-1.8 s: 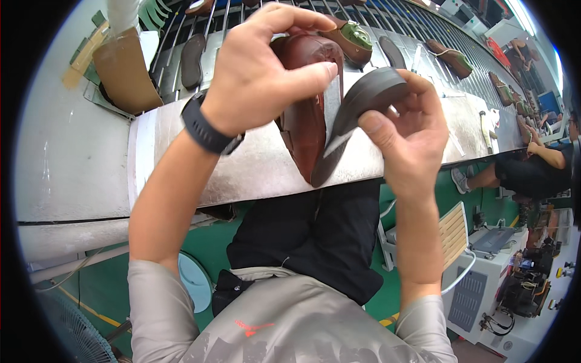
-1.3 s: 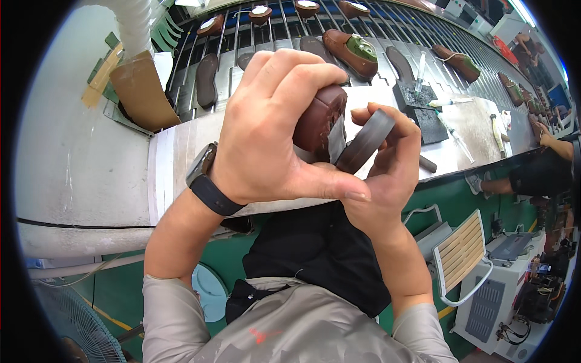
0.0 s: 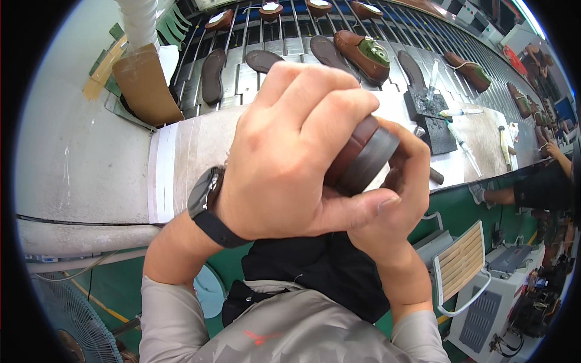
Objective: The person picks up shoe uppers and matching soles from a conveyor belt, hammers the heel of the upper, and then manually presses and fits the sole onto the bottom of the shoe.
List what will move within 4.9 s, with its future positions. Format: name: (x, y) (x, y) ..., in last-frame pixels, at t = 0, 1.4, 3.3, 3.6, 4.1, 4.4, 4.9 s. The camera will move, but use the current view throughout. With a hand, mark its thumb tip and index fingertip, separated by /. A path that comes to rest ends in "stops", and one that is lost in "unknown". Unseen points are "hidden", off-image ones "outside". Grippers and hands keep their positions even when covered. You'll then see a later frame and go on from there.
brown leather loafer upper on green last: (352, 150) (275, 195) (311, 174) (315, 172) (315, 174) (290, 172) (299, 265)
dark rubber sole: (372, 162) (275, 221) (330, 181) (329, 181) (325, 186) (291, 196) (322, 263)
left hand: (383, 197)/(369, 98) (274, 236)/(261, 202) (299, 203)/(277, 197) (299, 203)/(277, 197) (299, 204)/(276, 197) (245, 158)/(265, 166) (320, 180)/(303, 211)
right hand: (331, 171)/(380, 123) (290, 220)/(308, 194) (333, 193)/(336, 147) (349, 183)/(341, 142) (336, 191)/(337, 150) (313, 191)/(334, 157) (341, 242)/(319, 236)

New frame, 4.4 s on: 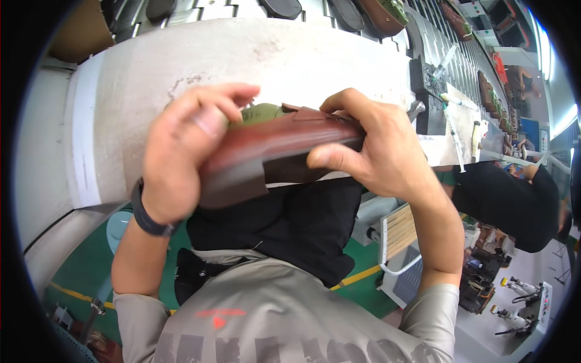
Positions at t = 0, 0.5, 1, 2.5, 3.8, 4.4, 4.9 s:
brown leather loafer upper on green last: (277, 136) (271, 251) (278, 262) (277, 172) (271, 165) (271, 160) (271, 159)
dark rubber sole: (277, 174) (299, 248) (302, 261) (309, 170) (304, 158) stops
left hand: (206, 111)/(236, 123) (320, 154)/(281, 186) (330, 181)/(297, 199) (302, 56)/(293, 57) (299, 29)/(286, 65) (292, 11)/(272, 57) (294, 10)/(277, 53)
right hand: (307, 167)/(334, 119) (320, 222)/(288, 207) (306, 237)/(303, 203) outside/(281, 25) (288, 168)/(293, 132) (293, 185)/(311, 119) (287, 193)/(311, 112)

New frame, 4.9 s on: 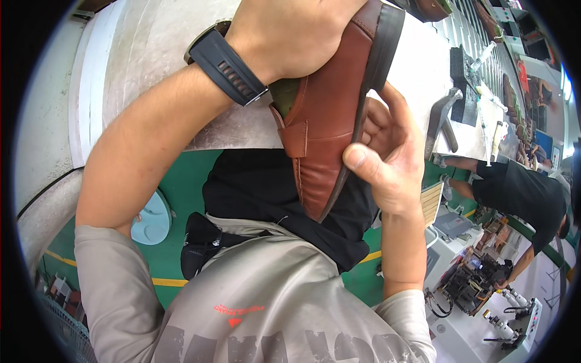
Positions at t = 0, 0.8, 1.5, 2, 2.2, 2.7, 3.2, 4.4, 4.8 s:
brown leather loafer upper on green last: (327, 113) (448, 146) (373, 194) (340, 128) (331, 92) (323, 94) (322, 95) (323, 199) (297, 208)
dark rubber sole: (361, 113) (453, 143) (388, 195) (359, 161) (348, 125) (349, 108) (348, 113) (349, 176) (321, 189)
left hand: outside/(345, 6) (410, 255)/(551, 110) (381, 257)/(415, 253) (351, 205)/(377, 207) (340, 164)/(366, 164) (347, 169)/(367, 167) (344, 169)/(363, 170) (392, 153)/(365, 107) (340, 172)/(315, 133)
right hand: (342, 152)/(365, 74) (483, 278)/(537, 118) (435, 250)/(419, 255) (404, 170)/(383, 196) (388, 139)/(373, 163) (370, 141)/(373, 163) (373, 152)/(370, 172) (415, 152)/(379, 174) (354, 157)/(339, 181)

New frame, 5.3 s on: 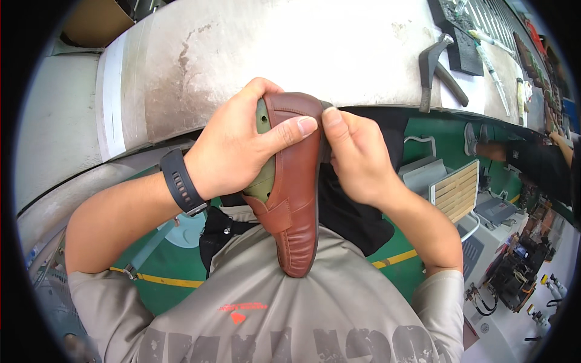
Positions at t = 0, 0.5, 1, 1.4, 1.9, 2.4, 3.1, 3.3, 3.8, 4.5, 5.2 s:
brown leather loafer upper on green last: (289, 181) (298, 188) (509, 40) hidden outside stops
dark rubber sole: (322, 163) (336, 162) (504, 83) outside outside outside outside outside outside hidden hidden
brown shoe upper with white underside: hidden hidden hidden hidden hidden hidden hidden hidden hidden (409, 176) (339, 181)
left hand: (309, 124)/(290, 105) (322, 124)/(308, 108) (307, 66)/(311, 64) (353, 13)/(352, 2) outside (321, 128)/(347, 86) outside unknown
right hand: (324, 110)/(321, 143) (329, 137)/(340, 95) (564, 147)/(550, 98) unknown

